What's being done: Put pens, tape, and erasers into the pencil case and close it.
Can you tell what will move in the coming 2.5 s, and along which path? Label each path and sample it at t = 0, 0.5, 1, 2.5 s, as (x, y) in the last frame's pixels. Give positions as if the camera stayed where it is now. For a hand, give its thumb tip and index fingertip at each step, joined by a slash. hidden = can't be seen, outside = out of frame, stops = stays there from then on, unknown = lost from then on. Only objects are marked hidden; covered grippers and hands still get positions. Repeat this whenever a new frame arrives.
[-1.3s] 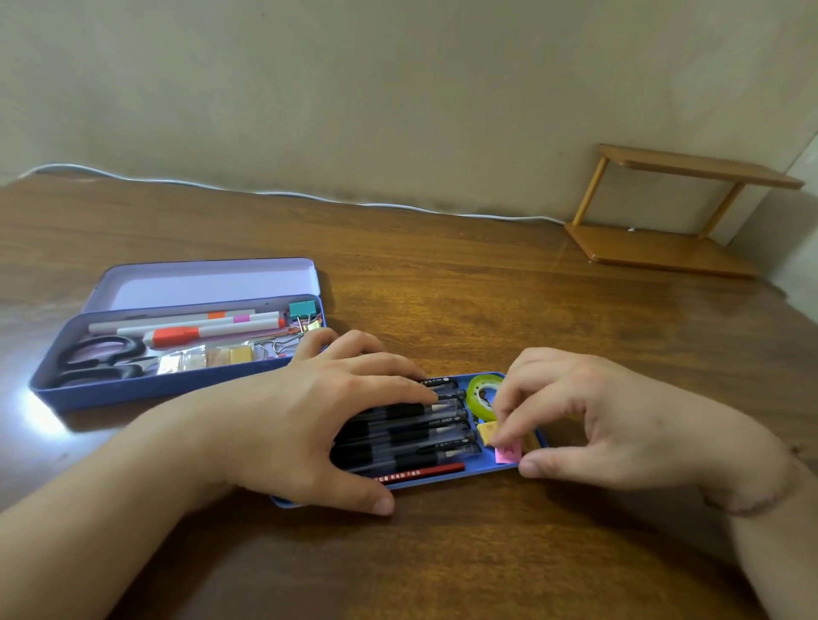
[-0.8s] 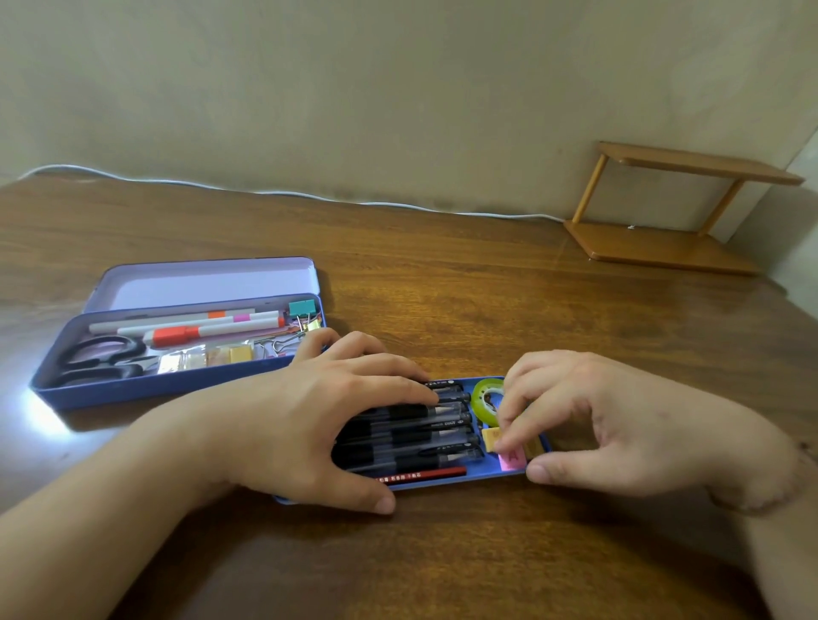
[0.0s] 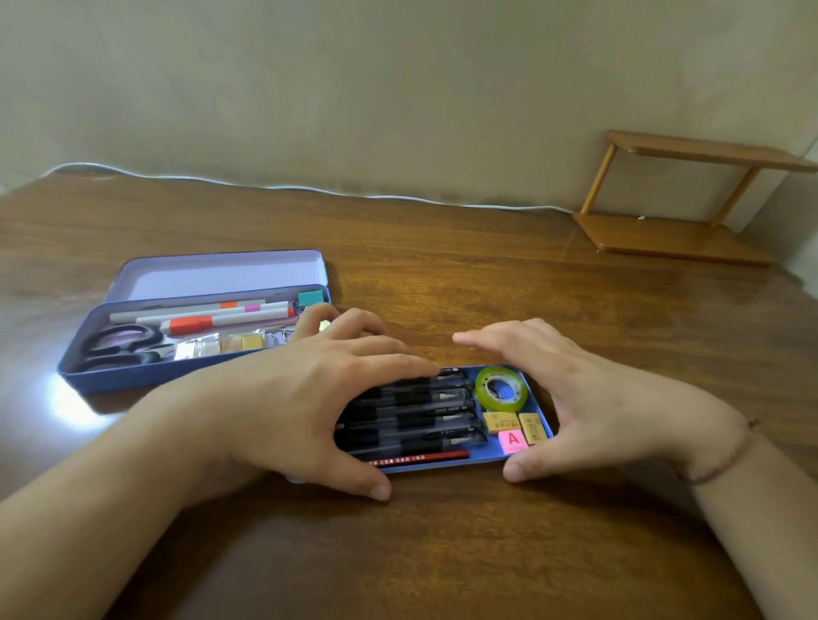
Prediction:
blue inner tray with pens and tape: (422, 424) (420, 395) (215, 339) hidden
pink eraser: (513, 441) (526, 417) (315, 347) hidden
left hand: (398, 498)/(446, 363) (358, 472)/(408, 301) (134, 415)/(141, 259) (33, 297)/(84, 278)
right hand: (502, 479)/(448, 340) (495, 444)/(475, 299) (296, 368)/(279, 252) (306, 305)/(302, 299)

